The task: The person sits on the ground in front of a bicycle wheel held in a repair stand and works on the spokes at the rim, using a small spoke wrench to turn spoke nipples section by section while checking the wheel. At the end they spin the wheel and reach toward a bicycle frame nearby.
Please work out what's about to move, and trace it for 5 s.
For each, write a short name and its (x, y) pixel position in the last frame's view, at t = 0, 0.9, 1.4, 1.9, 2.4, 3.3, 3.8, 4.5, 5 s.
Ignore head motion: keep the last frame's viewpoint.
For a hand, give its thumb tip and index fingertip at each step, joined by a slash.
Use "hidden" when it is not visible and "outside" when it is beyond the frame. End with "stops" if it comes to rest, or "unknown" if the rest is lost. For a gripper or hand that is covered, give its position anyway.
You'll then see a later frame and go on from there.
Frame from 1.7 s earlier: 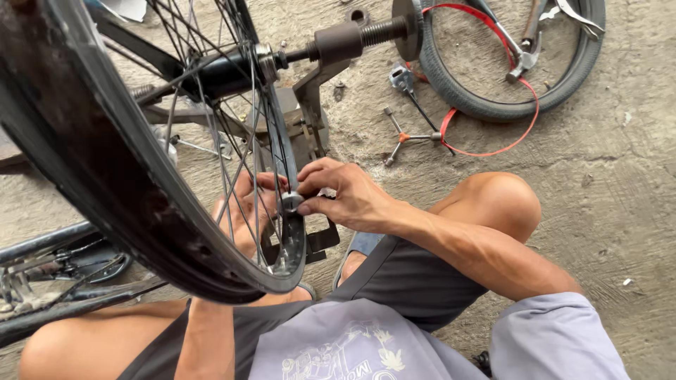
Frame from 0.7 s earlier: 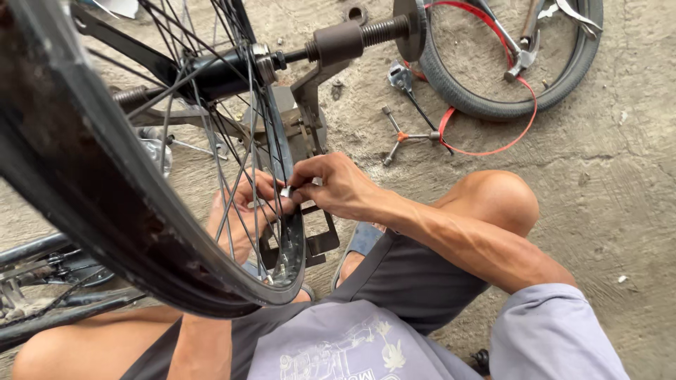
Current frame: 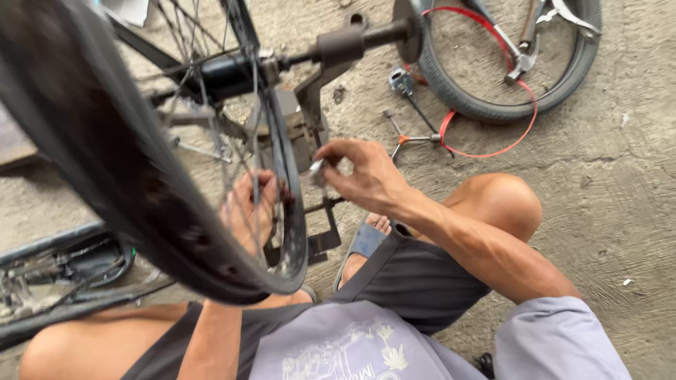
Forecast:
small round silver spoke wrench: (317, 170) (285, 202) (282, 197) (286, 195) (282, 196) (285, 199) (302, 201) (286, 202) (290, 203)
left hand: (275, 176)/(273, 177) (276, 205)/(283, 191) (289, 195)/(289, 185) (280, 192)/(286, 188) (291, 204)/(282, 189) (276, 195)/(281, 184) (281, 188)/(282, 184) (275, 215)/(276, 206) (295, 210)/(282, 187)
right hand: (324, 171)/(315, 159) (305, 193)/(300, 188) (301, 212)/(293, 202) (298, 199)/(297, 191) (291, 197)/(294, 173) (296, 195)/(296, 180) (317, 204)/(310, 188) (302, 195)/(297, 187) (304, 210)/(294, 197)

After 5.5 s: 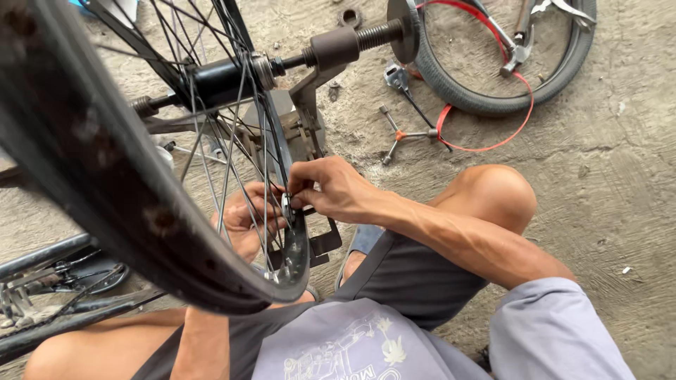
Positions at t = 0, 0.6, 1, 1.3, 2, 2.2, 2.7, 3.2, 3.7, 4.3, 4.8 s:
small round silver spoke wrench: (286, 205) (287, 200) (288, 202) (309, 176) (279, 202) (277, 201) (300, 175) (286, 202) (286, 203) (303, 167) (286, 205)
left hand: (286, 222)/(276, 217) (290, 215)/(279, 188) (271, 195)/(271, 195) (269, 189)/(277, 190) (270, 208)/(277, 193) (276, 215)/(281, 191) (274, 186)/(272, 164) (273, 199)/(277, 189) (283, 212)/(279, 203) (275, 183)/(273, 181) (266, 196)/(272, 190)
right hand: (298, 196)/(295, 191) (296, 214)/(292, 197) (299, 210)/(296, 196) (324, 185)/(318, 173) (297, 201)/(292, 190) (296, 194)/(290, 192) (306, 174)/(296, 160) (296, 215)/(300, 200) (298, 200)/(290, 192) (308, 169)/(304, 161) (298, 215)/(294, 197)

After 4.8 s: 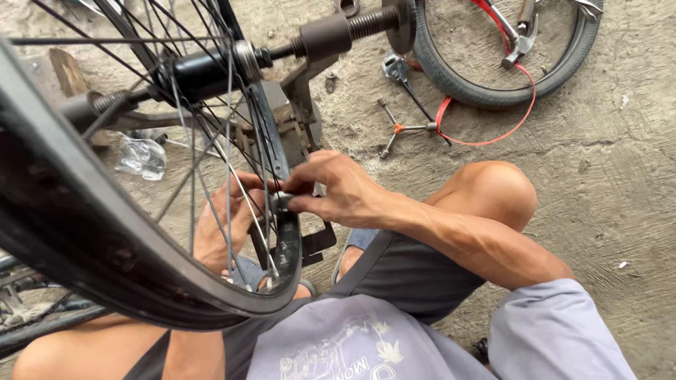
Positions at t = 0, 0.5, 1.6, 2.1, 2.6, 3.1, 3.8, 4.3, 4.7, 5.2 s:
small round silver spoke wrench: (280, 201) (276, 199) (273, 192) (273, 199) (270, 197) (272, 201) (278, 199) (313, 157) (293, 197) (285, 196)
black spoked bicycle wheel without tire: (201, 73) (198, 70) (203, 65) (195, 68) (196, 67) (197, 58) (203, 55) (203, 63) (211, 74) (207, 76)
left hand: (260, 191)/(266, 185) (264, 202)/(268, 190) (278, 202)/(273, 182) (274, 202)/(277, 186) (275, 199)/(273, 187) (281, 185)/(277, 177) (280, 167)/(262, 175) (272, 179)/(269, 175) (278, 191)/(276, 185) (272, 208)/(275, 195)
right hand: (293, 211)/(289, 193) (286, 203)/(288, 189) (273, 200)/(273, 166) (268, 199)/(278, 184) (281, 206)/(278, 193) (278, 205)/(280, 187) (281, 194)/(281, 185) (306, 164)/(317, 162) (307, 198)/(301, 185) (298, 199)/(293, 183)

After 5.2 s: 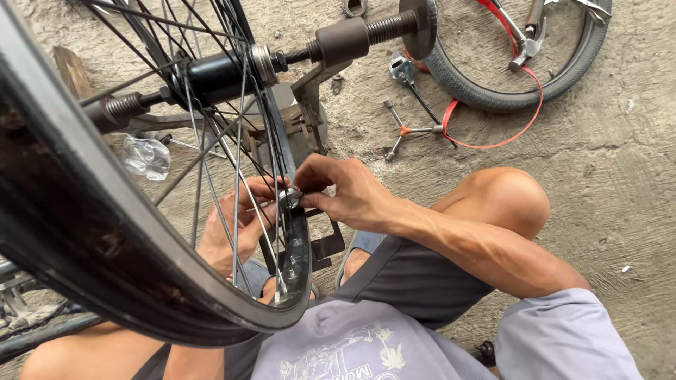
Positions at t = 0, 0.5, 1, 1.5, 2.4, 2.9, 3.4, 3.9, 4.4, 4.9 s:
small round silver spoke wrench: (292, 197) (288, 192) (289, 198) (331, 145) (295, 175) (283, 205) (278, 204) (277, 195) (312, 173) (306, 186)
black spoked bicycle wheel without tire: (215, 77) (212, 73) (212, 70) (210, 65) (205, 79) (211, 74) (213, 74) (210, 72) (212, 68) (240, 43)
left hand: (279, 209)/(282, 196) (293, 199)/(279, 191) (277, 190)/(279, 182) (265, 194)/(256, 183) (280, 205)/(276, 183) (265, 182)/(278, 190) (272, 215)/(277, 196) (274, 208)/(275, 193) (271, 192)/(280, 182) (278, 177)/(290, 174)
right hand: (305, 201)/(300, 185) (299, 186)/(295, 188) (298, 200)/(280, 183) (329, 140)/(325, 136) (300, 177)/(303, 166) (298, 211)/(287, 189) (292, 213)/(289, 193) (287, 192)/(284, 187) (322, 175)/(319, 156) (303, 195)/(294, 177)

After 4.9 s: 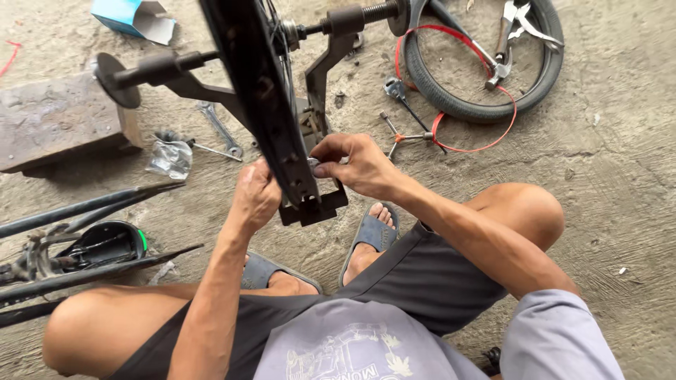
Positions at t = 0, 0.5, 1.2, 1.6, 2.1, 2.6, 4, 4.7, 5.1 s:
small round silver spoke wrench: (314, 165) (309, 166) (301, 169) (314, 173) (300, 187) (297, 186) (298, 182) (295, 178) (290, 181)
black spoked bicycle wheel without tire: (264, 44) (271, 42) (237, 59) (238, 78) (238, 82) (237, 84) (236, 81) (235, 83) (239, 78)
left hand: (289, 158)/(299, 159) (302, 158)/(304, 158) (275, 160)/(270, 156) (297, 162)/(291, 170) (293, 169)/(286, 173) (291, 170)/(284, 171) (294, 175)/(286, 171) (294, 177)/(290, 157) (288, 197)/(284, 172)
right hand: (311, 171)/(303, 157) (298, 162)/(288, 143) (307, 166)/(296, 151) (327, 174)/(316, 160) (309, 186)/(304, 171) (305, 192)/(302, 175) (307, 189)/(305, 172) (297, 196)/(290, 177) (293, 185)/(306, 180)

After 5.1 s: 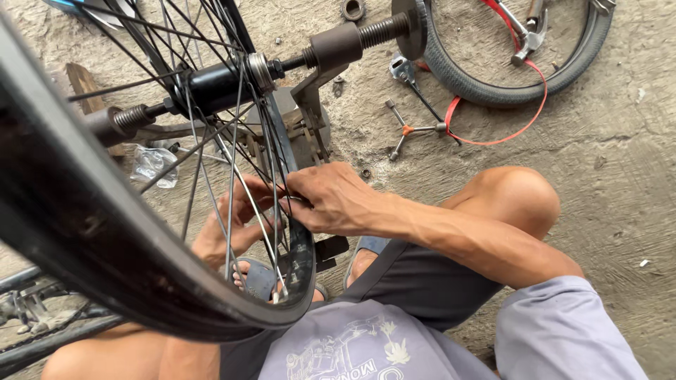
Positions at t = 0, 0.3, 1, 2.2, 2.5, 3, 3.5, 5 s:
small round silver spoke wrench: (285, 202) (293, 201) (292, 198) (286, 196) (328, 139) (300, 204) (293, 200) (290, 196)
left hand: (285, 217)/(278, 189) (292, 202)/(291, 190) (283, 201)/(283, 196) (268, 195)/(265, 190) (252, 163)/(262, 165) (288, 173)/(285, 181) (291, 179)/(286, 183) (287, 176)/(280, 165)
right hand: (289, 206)/(303, 198) (299, 214)/(292, 191) (296, 209)/(279, 180) (286, 208)/(296, 191) (326, 151)/(329, 148) (313, 203)/(297, 185) (303, 202)/(291, 185) (296, 206)/(284, 189)

